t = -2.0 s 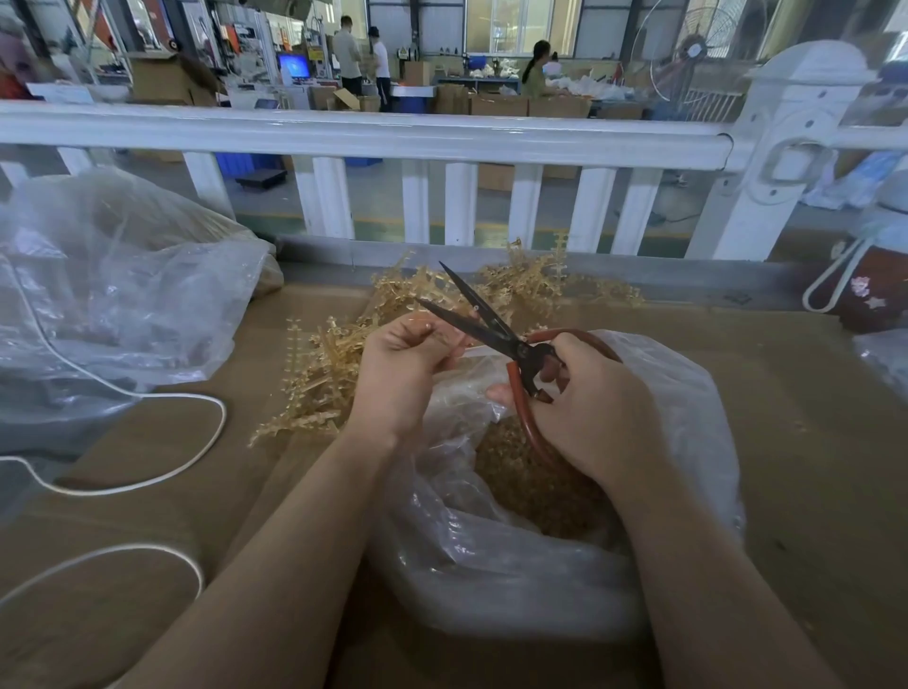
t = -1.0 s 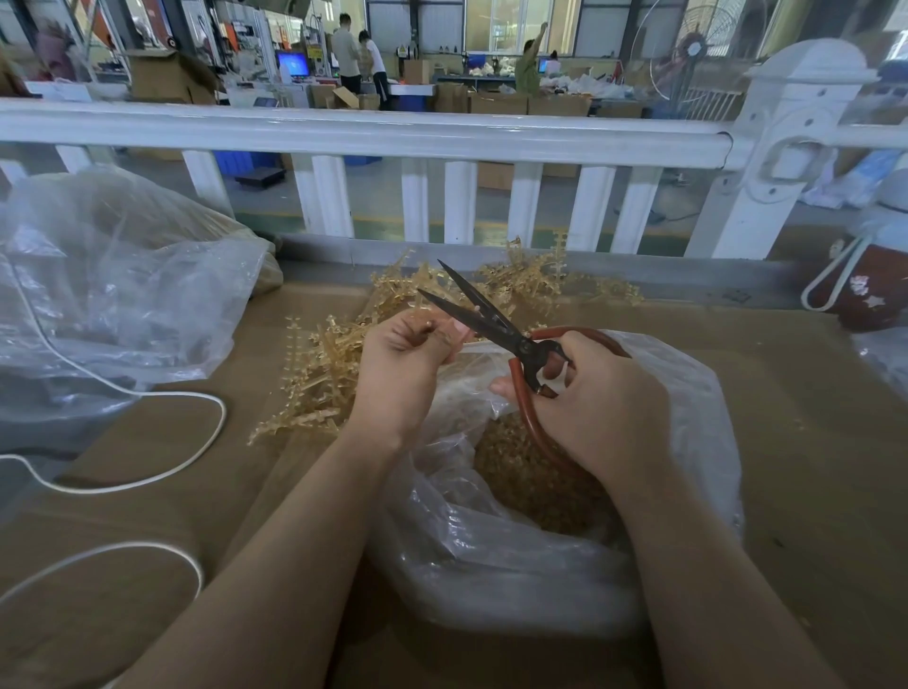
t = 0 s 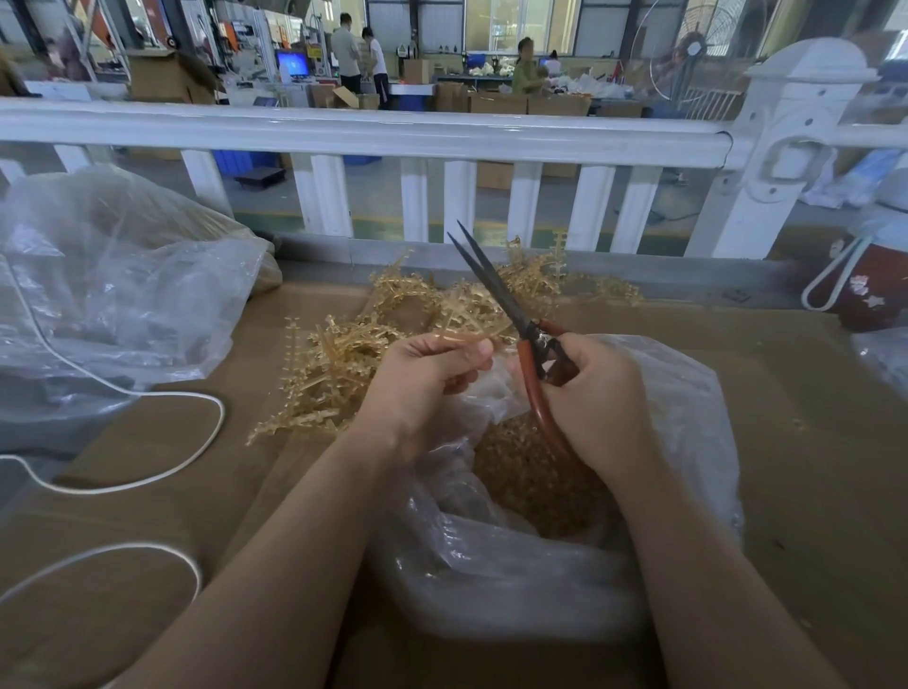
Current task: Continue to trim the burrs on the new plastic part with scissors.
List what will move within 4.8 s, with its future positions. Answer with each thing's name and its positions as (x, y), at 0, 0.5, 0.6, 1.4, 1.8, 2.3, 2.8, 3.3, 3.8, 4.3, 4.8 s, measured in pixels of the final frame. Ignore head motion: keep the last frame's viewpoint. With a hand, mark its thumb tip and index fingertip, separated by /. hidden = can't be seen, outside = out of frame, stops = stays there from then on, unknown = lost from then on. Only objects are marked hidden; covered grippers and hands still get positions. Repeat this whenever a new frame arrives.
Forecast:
red-handled scissors: (533, 335) (533, 331) (533, 331) (526, 350) (528, 351) (527, 349) (529, 349) (527, 351) (524, 352) (558, 319) (558, 318)
golden branched plastic part: (488, 341) (487, 337) (487, 337) (458, 323) (460, 320) (460, 315) (460, 312) (459, 314) (456, 313) (499, 353) (510, 365)
left hand: (493, 351)/(494, 353) (505, 355)/(500, 352) (504, 352)/(496, 351) (467, 331)/(467, 332) (473, 331)/(472, 335) (473, 330)/(459, 334) (467, 320)/(473, 323) (467, 318)/(475, 319) (460, 317)/(472, 323) (486, 347)/(484, 352) (508, 364)/(495, 362)
right hand: (510, 358)/(524, 371) (509, 366)/(518, 367) (508, 364)/(517, 365) (488, 384)/(530, 367) (491, 379)/(535, 372) (494, 371)/(534, 372) (495, 375)/(543, 374) (496, 374)/(534, 374) (491, 378)/(526, 369) (525, 343)/(545, 360) (523, 349)/(540, 348)

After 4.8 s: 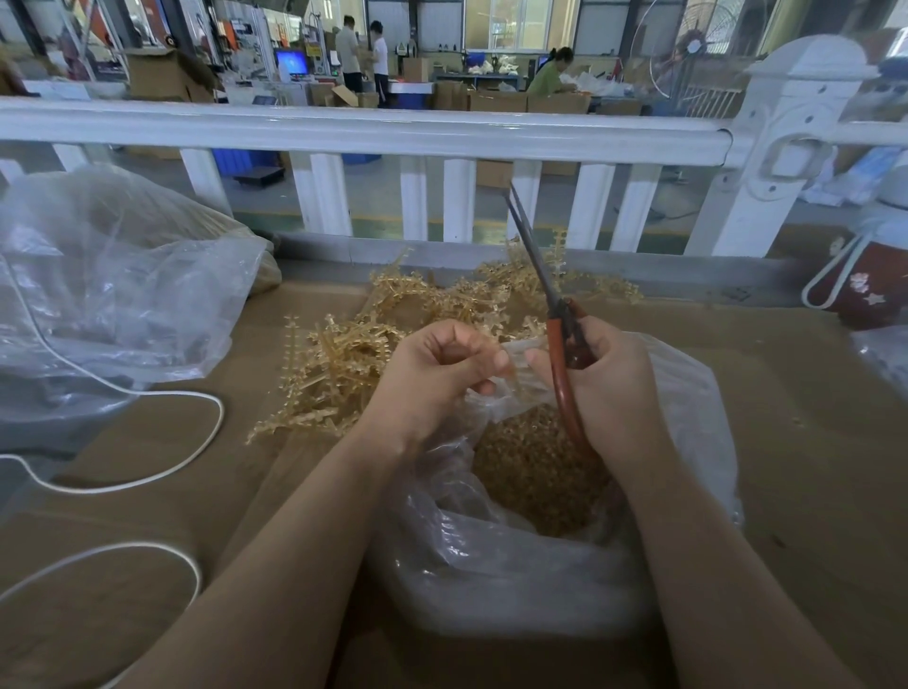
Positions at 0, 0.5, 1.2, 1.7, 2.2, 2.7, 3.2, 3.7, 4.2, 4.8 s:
red-handled scissors: (559, 315) (560, 315) (524, 350) stops
golden branched plastic part: (511, 362) (480, 339) (459, 331) (458, 341) (453, 337) (454, 335) stops
left hand: (509, 362)/(496, 360) (502, 354)/(493, 348) (467, 331)/(473, 324) (473, 338)/(476, 319) (477, 333)/(482, 331) (478, 334)/(477, 332) (477, 319)/(470, 332) (469, 324)/(468, 335) (473, 326)/(474, 327) (470, 323)/(472, 323)
right hand: (523, 346)/(540, 346) (518, 346)/(536, 335) (483, 383)/(524, 361) (485, 385)/(526, 361) (484, 386)/(531, 376) (491, 383)/(531, 373) (491, 381)/(533, 374) (487, 381)/(518, 361) (489, 376)/(521, 359) (489, 377)/(525, 372)

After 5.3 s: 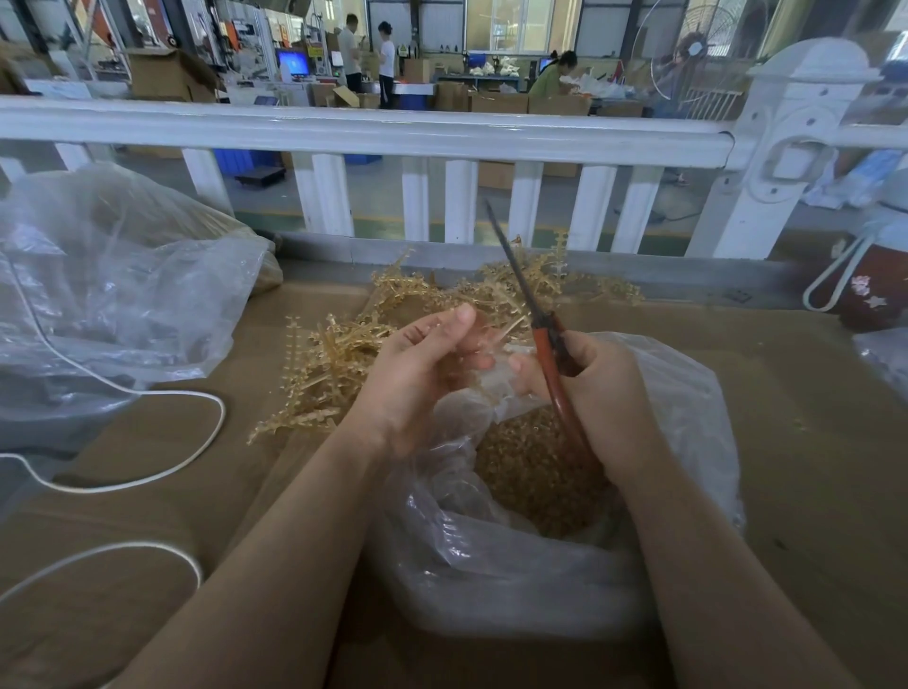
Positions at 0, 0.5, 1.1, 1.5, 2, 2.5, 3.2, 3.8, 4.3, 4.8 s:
red-handled scissors: (543, 324) (587, 305) (582, 305) (530, 344) (523, 360) (523, 360) (523, 357) (524, 354) stops
golden branched plastic part: (494, 330) (504, 315) (468, 310) (439, 304) (434, 301) (432, 298) (428, 297) (429, 296) (432, 295) (445, 296)
left hand: (477, 308)/(489, 325) (510, 364)/(514, 358) (477, 335)/(480, 330) (465, 330)/(455, 330) (461, 333)/(450, 325) (460, 331)/(453, 316) (462, 330)/(450, 312) (465, 332)/(455, 317) (457, 329)/(453, 320) (456, 328)/(470, 328)
right hand: (506, 358)/(518, 363) (544, 326)/(543, 352) (539, 322)/(556, 346) (488, 376)/(522, 365) (487, 388)/(522, 363) (486, 387)/(523, 372) (490, 386)/(530, 379) (492, 382)/(523, 356) (491, 384)/(528, 374) (497, 380)/(540, 375)

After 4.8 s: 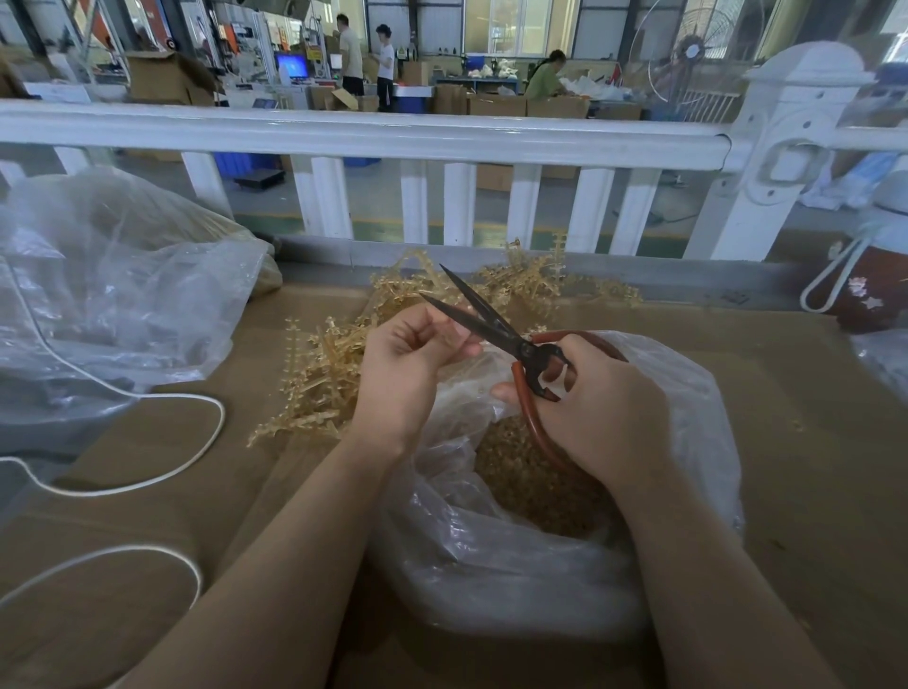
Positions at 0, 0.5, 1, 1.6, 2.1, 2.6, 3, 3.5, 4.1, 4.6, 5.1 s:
red-handled scissors: (529, 352) (529, 355) (528, 356) (527, 359) (552, 320) (542, 330) (535, 330) (533, 337) (530, 354) stops
golden branched plastic part: (445, 298) (446, 300) (446, 301) (444, 302) (501, 338) (511, 349) (509, 347) (481, 336) (460, 328) stops
left hand: (457, 330)/(470, 330) (460, 330)/(467, 333) (463, 331)/(473, 335) (458, 330)/(467, 334) (501, 370)/(513, 365) (507, 382)/(519, 377) (506, 363)/(512, 355) (487, 339)/(481, 358) (457, 332)/(473, 347) (458, 325)/(471, 345) (458, 323)/(471, 342)
right hand: (498, 381)/(540, 377) (495, 381)/(547, 389) (495, 383)/(544, 387) (495, 384)/(522, 365) (519, 348)/(534, 363) (509, 362)/(519, 360) (503, 359)/(509, 352) (502, 361)/(526, 370) (490, 389)/(539, 371) (492, 383)/(553, 390) (495, 377)/(555, 390)

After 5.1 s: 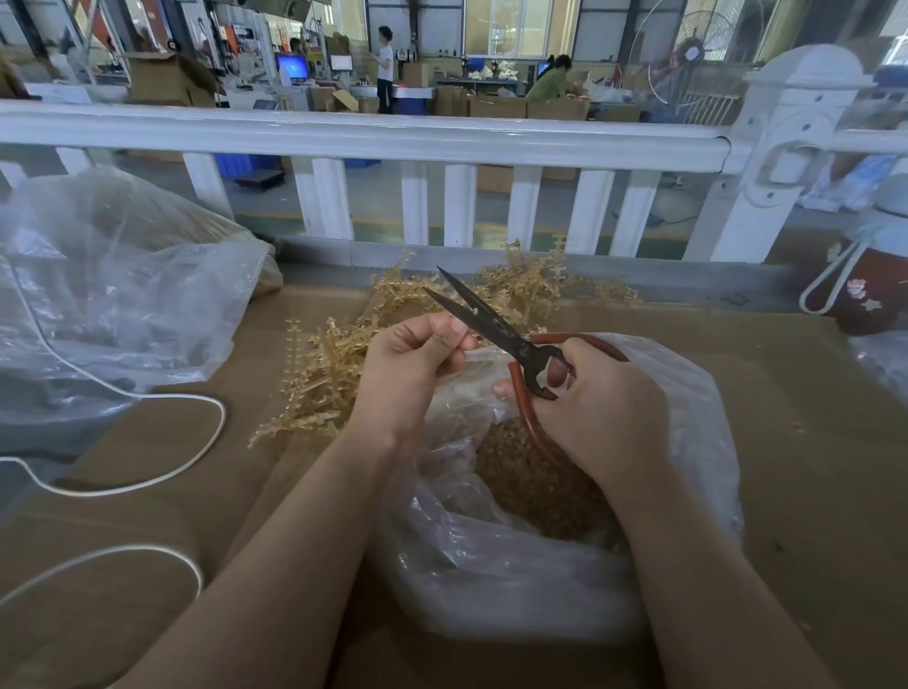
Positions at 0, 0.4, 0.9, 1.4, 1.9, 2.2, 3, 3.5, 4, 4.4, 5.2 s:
red-handled scissors: (529, 355) (532, 343) (538, 332) (528, 352) stops
golden branched plastic part: (464, 324) (484, 341) (491, 338) (468, 327) (467, 335) (468, 334) (469, 330) (464, 329) stops
left hand: (459, 325)/(471, 344) (480, 345)/(490, 346) (495, 346)/(498, 353) (476, 332)/(480, 340) (465, 338)/(477, 351) (467, 333)/(479, 344) (474, 341)/(481, 349) (460, 335)/(474, 331) (462, 331)/(474, 334) (466, 340)/(478, 342) (454, 330)/(472, 334)
right hand: (495, 379)/(555, 391) (499, 367)/(522, 373) (513, 366)/(524, 366) (484, 386)/(529, 365) (489, 387)/(536, 379) (494, 384)/(539, 382) (495, 384)/(539, 378) (495, 384)/(541, 386) (495, 385)/(543, 389) (494, 384)/(541, 381) (496, 386)/(536, 384)

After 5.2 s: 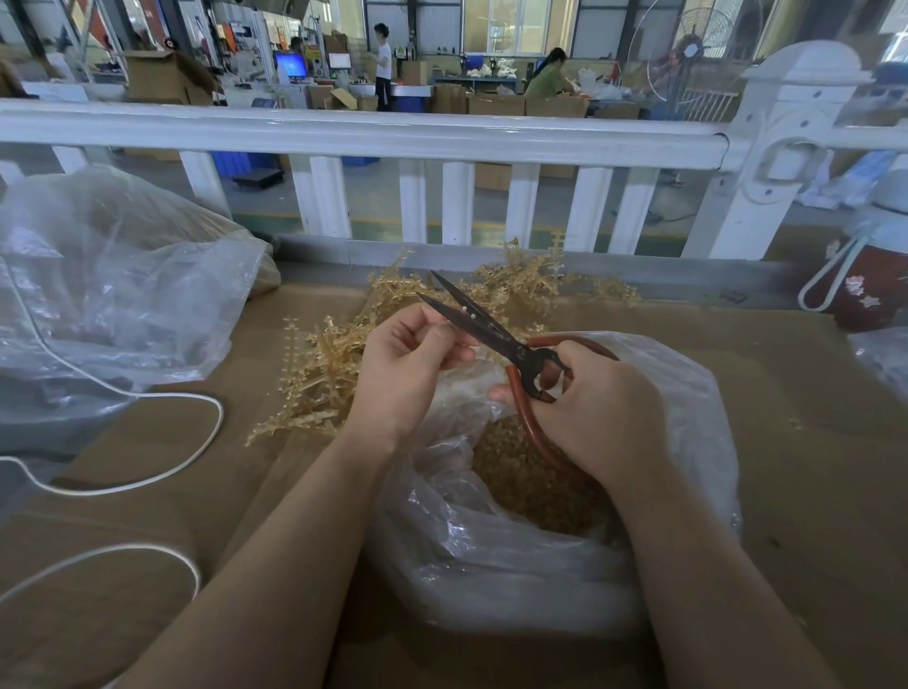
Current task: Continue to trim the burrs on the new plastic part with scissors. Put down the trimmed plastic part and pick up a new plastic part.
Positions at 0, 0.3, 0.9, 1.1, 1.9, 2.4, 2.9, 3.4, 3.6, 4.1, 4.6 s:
red-handled scissors: (525, 357) (525, 356) (526, 355) (525, 354) (553, 323) (552, 320) (542, 339) stops
golden branched plastic part: (457, 325) (460, 328) (462, 328) (462, 327) (487, 359) (485, 357) (332, 309) (331, 329) stops
left hand: (452, 327)/(470, 331) (458, 330)/(478, 330) (461, 330)/(479, 324) (461, 329)/(481, 328) (414, 327)/(422, 324) (410, 324)/(420, 322) (287, 327)/(295, 317) (334, 319)/(307, 285) (436, 331)/(459, 306) (470, 341)/(476, 337) (487, 355)/(476, 347)
right hand: (493, 383)/(534, 382) (496, 381)/(536, 381) (493, 377)/(540, 382) (491, 377)/(537, 381) (518, 350)/(531, 362) (516, 353)/(522, 363) (523, 356)/(533, 362) (526, 356)/(538, 364) (539, 346)/(543, 357) (530, 349)/(541, 373) (528, 352)/(549, 381)

